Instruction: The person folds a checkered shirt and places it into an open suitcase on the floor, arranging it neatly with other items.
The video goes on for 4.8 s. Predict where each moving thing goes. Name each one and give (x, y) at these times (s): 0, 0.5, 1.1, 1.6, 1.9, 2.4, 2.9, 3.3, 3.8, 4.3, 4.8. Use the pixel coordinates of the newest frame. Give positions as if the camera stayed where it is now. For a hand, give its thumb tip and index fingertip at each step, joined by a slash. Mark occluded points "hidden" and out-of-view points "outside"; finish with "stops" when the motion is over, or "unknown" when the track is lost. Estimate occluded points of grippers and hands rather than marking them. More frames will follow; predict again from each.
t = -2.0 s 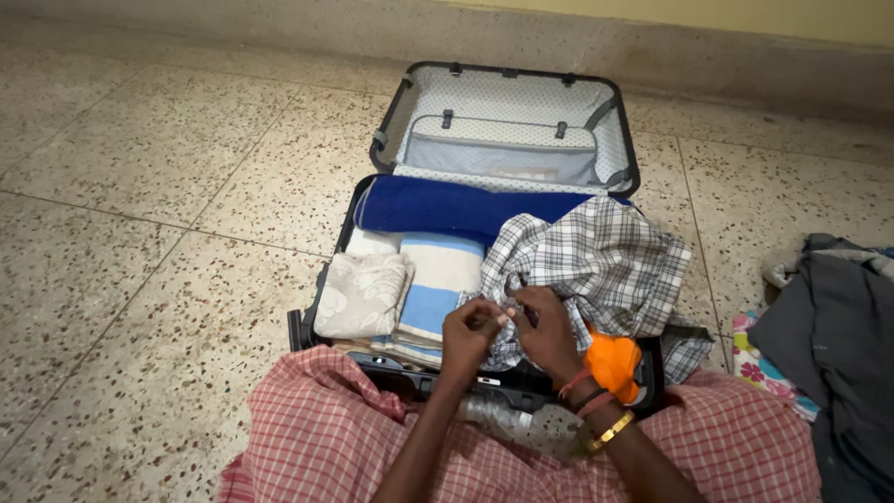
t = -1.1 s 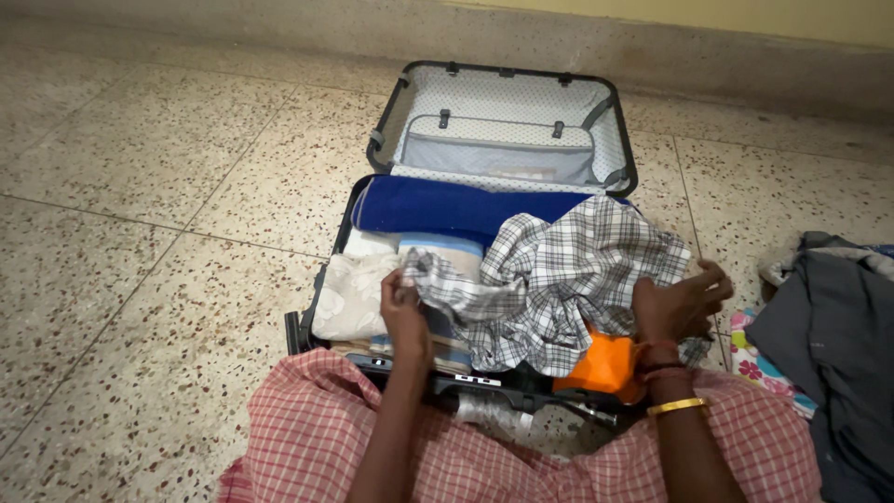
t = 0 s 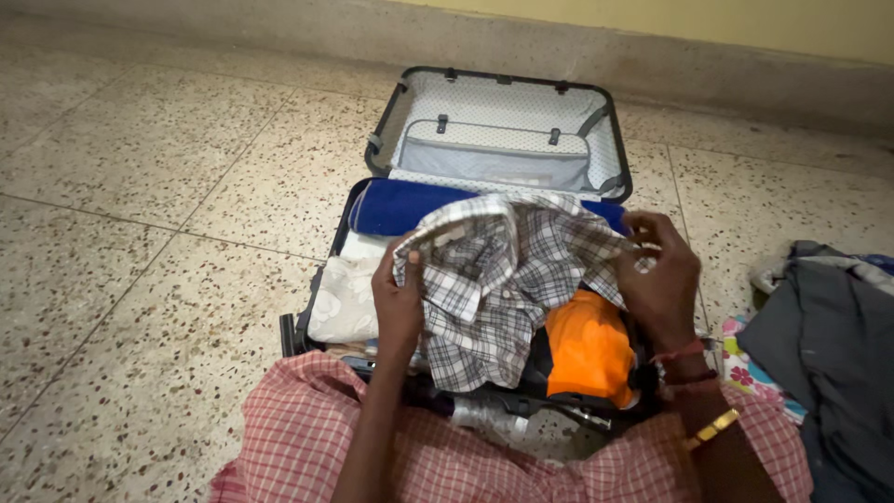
grey and white checkered shirt: (510, 277) (504, 283) (521, 138) (514, 53) (501, 206) (512, 234) (506, 237) (507, 236) (506, 241) (500, 242) (508, 252)
left hand: (417, 251)/(420, 239) (408, 257)/(405, 237) (401, 107)/(376, 86) (380, 23)/outside (412, 270)/(420, 253) (417, 306)/(419, 279) (396, 299)/(391, 269) (389, 290)/(379, 282) (369, 277)/(380, 270) (273, 252)/(300, 240) (362, 261)/(356, 250)
right hand: (621, 250)/(621, 219) (595, 227)/(591, 225) outside (641, 9)/outside (599, 262)/(597, 245) (638, 293)/(630, 289) (569, 314)/(587, 283) (489, 374)/(486, 326) (538, 344)/(524, 327) (544, 354)/(531, 338) (550, 370)/(538, 353)

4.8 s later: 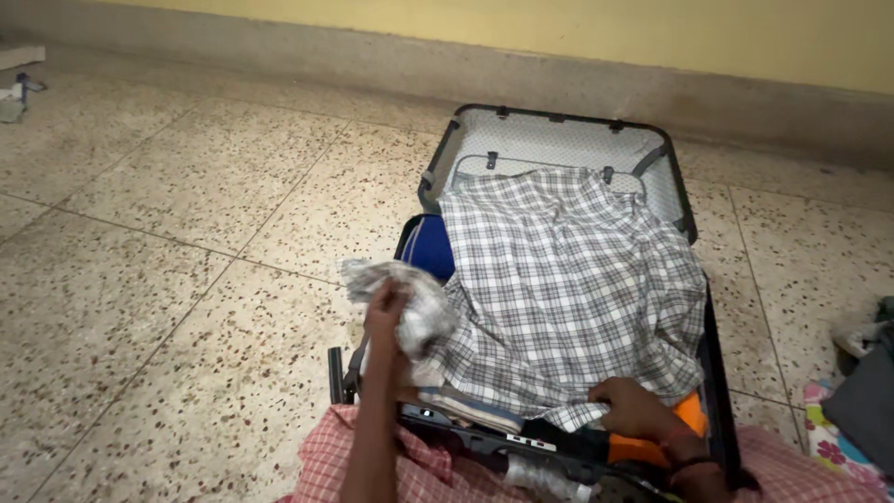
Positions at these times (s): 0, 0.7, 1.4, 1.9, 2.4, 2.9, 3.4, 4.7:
left hand: (408, 294)/(402, 281) (446, 293)/(447, 278) (417, 285)/(428, 276) (401, 274)/(395, 257) (415, 278)/(404, 277) (422, 274)/(420, 265) (442, 284)/(445, 276) (384, 260)/(366, 242)
right hand: (604, 421)/(589, 400) (468, 261)/(462, 267) (457, 256)/(437, 254) (480, 282)/(488, 284) (500, 302)/(500, 303) (511, 272)/(497, 266) (475, 287)/(463, 275) (469, 287)/(477, 244)

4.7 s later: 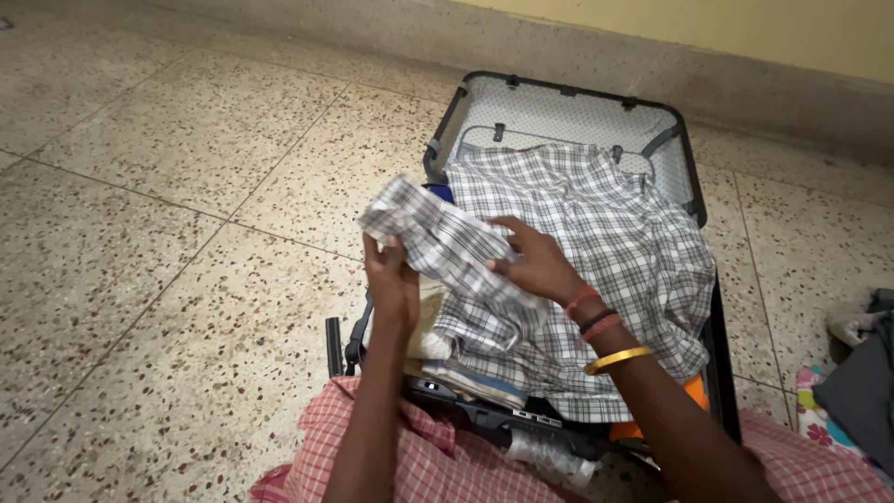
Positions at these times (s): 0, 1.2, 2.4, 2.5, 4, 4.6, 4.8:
grey and white checkered shirt: (576, 268) (574, 269) (562, 256) (559, 251) (549, 249) (543, 244) (549, 249)
left hand: (398, 236)/(378, 216) (391, 202)/(388, 194) (358, 237)/(334, 220) (335, 230)/(336, 233) (280, 220)/(281, 198) (286, 229)/(268, 184) (296, 214)/(280, 201)
right hand: (485, 267)/(493, 224) (427, 266)/(425, 232) (371, 154)/(363, 151) (356, 142)/(355, 140) (324, 196)/(333, 194) (312, 197)/(322, 201) (310, 215)/(325, 208)

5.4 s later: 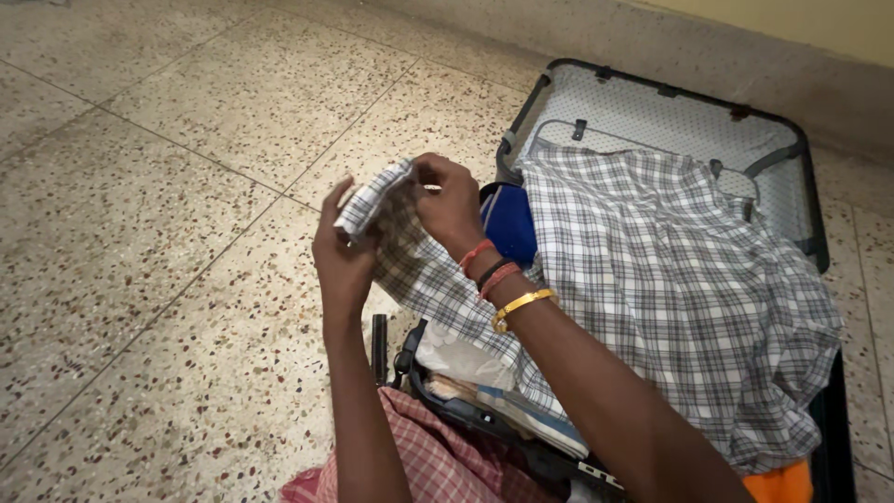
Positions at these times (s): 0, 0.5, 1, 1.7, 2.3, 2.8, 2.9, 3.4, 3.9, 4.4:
grey and white checkered shirt: (662, 293) (663, 293) (660, 294) (666, 300) (667, 309) (668, 313) (672, 312) (654, 308) stops
left hand: (372, 229)/(357, 186) (356, 215)/(354, 208) (379, 240)/(390, 204) (375, 255)/(366, 245) (377, 276)/(387, 262) (390, 262)/(405, 261) (414, 271)/(415, 272) (396, 274)/(399, 278) (389, 262)/(402, 252) (397, 268)/(393, 250)
right hand: (411, 186)/(410, 176) (422, 182)/(420, 165) (453, 188)/(437, 213) (473, 249)/(490, 236) (495, 292)/(515, 277) (494, 293)/(517, 281) (495, 291)/(519, 280) (499, 285)/(499, 283) (507, 256)/(508, 261) (538, 310)/(539, 317)

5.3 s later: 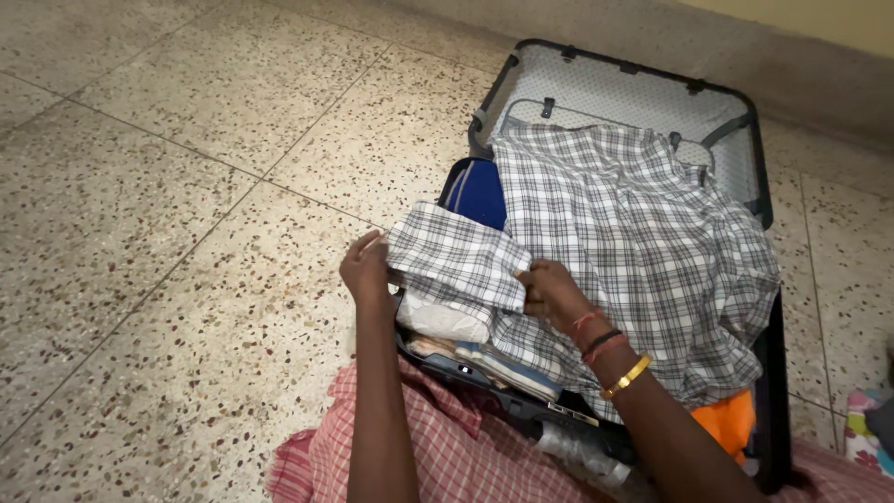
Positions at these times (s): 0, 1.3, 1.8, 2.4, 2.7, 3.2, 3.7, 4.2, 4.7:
grey and white checkered shirt: (617, 263) (618, 259) (617, 264) (622, 264) (625, 266) (628, 272) (641, 265) stops
left hand: (385, 242)/(380, 232) (386, 256)/(384, 255) (395, 244)/(385, 257) (405, 233)/(406, 218) (464, 223)/(459, 202) (593, 286)/(599, 262) (597, 333)/(548, 250) (547, 346)/(548, 299) (539, 345)/(555, 302)
right hand: (517, 271)/(523, 277) (506, 272)/(515, 258) (512, 290)/(524, 308) (538, 280)/(543, 288) (522, 270)/(509, 262) (600, 249)/(595, 266) (632, 259)/(637, 245) (665, 298)/(656, 286) (646, 309)/(654, 294)

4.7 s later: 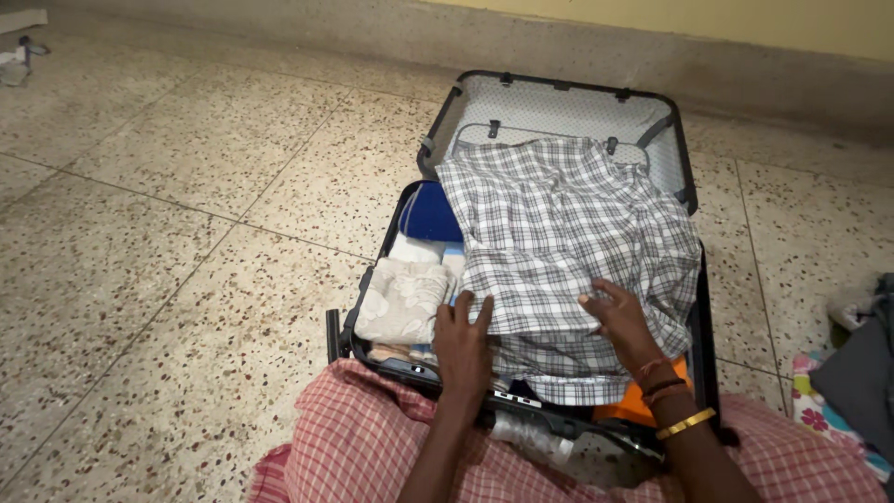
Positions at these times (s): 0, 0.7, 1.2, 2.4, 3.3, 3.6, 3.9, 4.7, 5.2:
left hand: (482, 339)/(489, 297) (472, 343)/(470, 293) (498, 343)/(495, 316) (491, 347)/(505, 304) (549, 370)/(561, 350) (554, 375)/(555, 358) (555, 373)/(557, 343) (553, 370)/(560, 343) (554, 370)/(557, 350)
right hand: (580, 297)/(592, 283) (572, 322)/(578, 317) (578, 300)/(585, 297) (565, 297)/(578, 278) (567, 291)/(566, 269) (571, 302)/(558, 273) (576, 304)/(567, 273) (588, 286)/(580, 275) (700, 242)/(703, 240)

